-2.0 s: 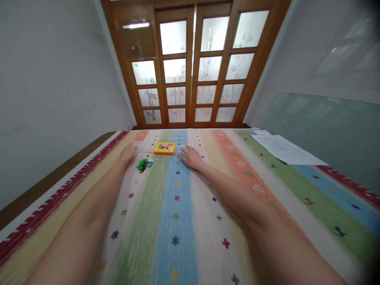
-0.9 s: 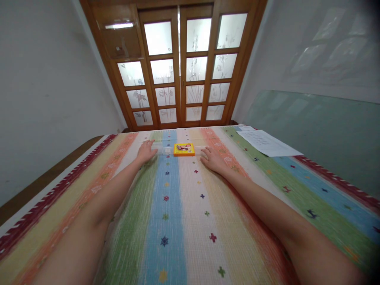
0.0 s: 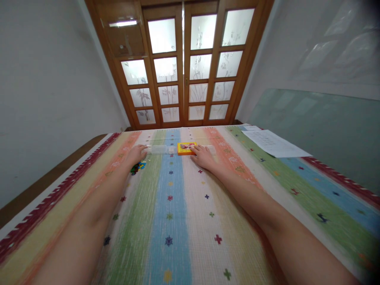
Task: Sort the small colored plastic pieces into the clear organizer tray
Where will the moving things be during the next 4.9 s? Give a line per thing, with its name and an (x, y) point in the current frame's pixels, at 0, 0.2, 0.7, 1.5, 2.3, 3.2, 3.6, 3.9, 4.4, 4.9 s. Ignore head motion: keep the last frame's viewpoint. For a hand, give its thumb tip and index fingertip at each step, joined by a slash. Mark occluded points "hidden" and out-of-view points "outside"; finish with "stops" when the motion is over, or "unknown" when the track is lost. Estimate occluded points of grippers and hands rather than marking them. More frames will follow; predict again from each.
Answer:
clear flat plastic case: (208, 150) (208, 150) (208, 150) (208, 148) (196, 152) (195, 157) (196, 157) (191, 155) (200, 151) (208, 150)
left hand: (147, 152)/(148, 147) (149, 152)/(149, 148) (174, 157)/(176, 150) (180, 160)/(181, 151) (189, 160)/(188, 147) (191, 167)/(191, 147) (191, 166)/(191, 149) (189, 161)/(186, 146) (184, 160)/(186, 150) (184, 164)/(185, 154)
right hand: (192, 156)/(190, 148) (191, 156)/(190, 148) (192, 155)/(190, 147) (204, 152)/(201, 146) (200, 157)/(198, 149) (202, 148)/(200, 149) (203, 149)/(203, 144) (195, 160)/(192, 154) (205, 153)/(203, 154) (210, 154)/(209, 154)

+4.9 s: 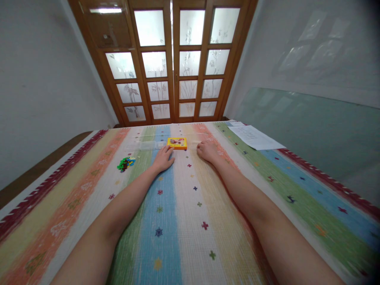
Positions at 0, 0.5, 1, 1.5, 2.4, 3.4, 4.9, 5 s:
left hand: (174, 159)/(175, 149) (175, 159)/(176, 149) (175, 159)/(175, 154) (171, 155)/(172, 153) (172, 157)/(172, 154) (175, 158)/(174, 154) (164, 154)/(163, 143) (164, 154)/(163, 143)
right hand: (198, 148)/(198, 149) (196, 148)/(195, 148) (190, 149)/(187, 147) (181, 149)/(178, 144) (189, 133)/(188, 128) (195, 149)/(193, 149) (191, 147)/(189, 147) (190, 148)/(188, 148)

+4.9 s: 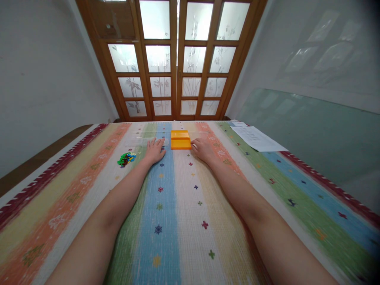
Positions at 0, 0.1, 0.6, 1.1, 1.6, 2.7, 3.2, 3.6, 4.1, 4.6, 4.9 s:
small clear plastic box: (162, 142) (162, 142) (165, 145) (174, 148) (175, 149) (179, 150) (180, 149) (163, 143) (164, 144) stops
left hand: (165, 151)/(165, 140) (165, 151)/(165, 140) (164, 148)/(164, 139) (178, 148)/(176, 138) (178, 149)/(177, 138) (174, 153)/(177, 140) (173, 153)/(178, 142) (162, 147)/(163, 137) (161, 148)/(162, 143) (162, 149)/(163, 149) (162, 149)/(163, 149)
right hand: (193, 145)/(190, 145) (192, 146)/(190, 146) (185, 148)/(184, 150) (180, 150)/(180, 147) (181, 150)/(178, 146) (189, 142)/(185, 138) (190, 142)/(187, 137) (190, 143)/(187, 137) (194, 143)/(191, 138) (199, 145)/(196, 146) (196, 146)/(194, 146)

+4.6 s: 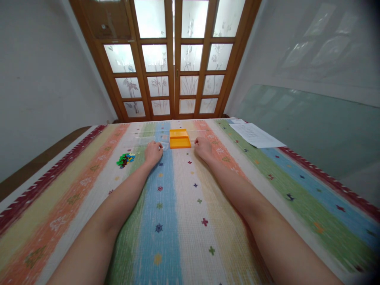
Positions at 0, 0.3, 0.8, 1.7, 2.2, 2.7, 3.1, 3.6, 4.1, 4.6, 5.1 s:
left hand: (161, 149)/(163, 149) (161, 148)/(162, 149) (162, 148)/(161, 149) (161, 148)/(162, 148) (161, 148)/(162, 147) (160, 148)/(161, 146) (160, 148)/(161, 146) (161, 148)/(162, 147) (160, 148)/(162, 146) (151, 146)/(150, 138) (150, 148)/(149, 142)

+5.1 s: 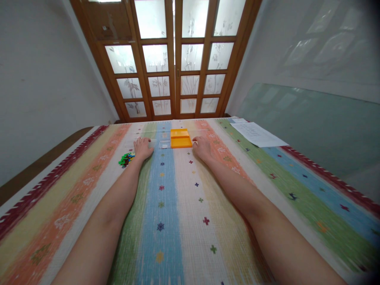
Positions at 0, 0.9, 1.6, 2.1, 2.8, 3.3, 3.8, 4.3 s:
clear hinged plastic box: (150, 142) (154, 137) (175, 147) (181, 146) (169, 147) (152, 142) stops
left hand: (151, 148)/(150, 141) (157, 142)/(150, 132) (180, 148)/(175, 137) (182, 152)/(179, 136) (163, 147)/(168, 136) (146, 143)/(145, 138) (151, 143)/(150, 143) (155, 146)/(155, 148)
right hand: (196, 143)/(193, 142) (188, 145)/(184, 143) (183, 148)/(178, 147) (188, 142)/(184, 139) (189, 141)/(186, 137) (187, 142)/(185, 139) (187, 143)/(184, 141) (186, 143)/(184, 143)

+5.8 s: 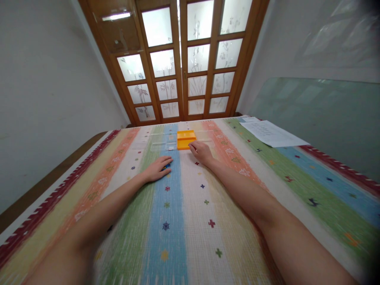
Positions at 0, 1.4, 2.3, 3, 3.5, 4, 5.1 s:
clear hinged plastic box: (139, 146) (141, 146) (168, 151) (178, 155) (165, 148) hidden (139, 146)
left hand: (171, 170)/(174, 161) (143, 150)/(143, 141) (171, 156)/(167, 141) (179, 159)/(175, 143) (159, 150)/(161, 138) unknown
right hand: (190, 146)/(190, 149) (191, 147)/(190, 150) (176, 156)/(173, 152) (187, 147)/(183, 145) (187, 146)/(184, 142) (185, 150)/(182, 148) (184, 151)/(182, 152)

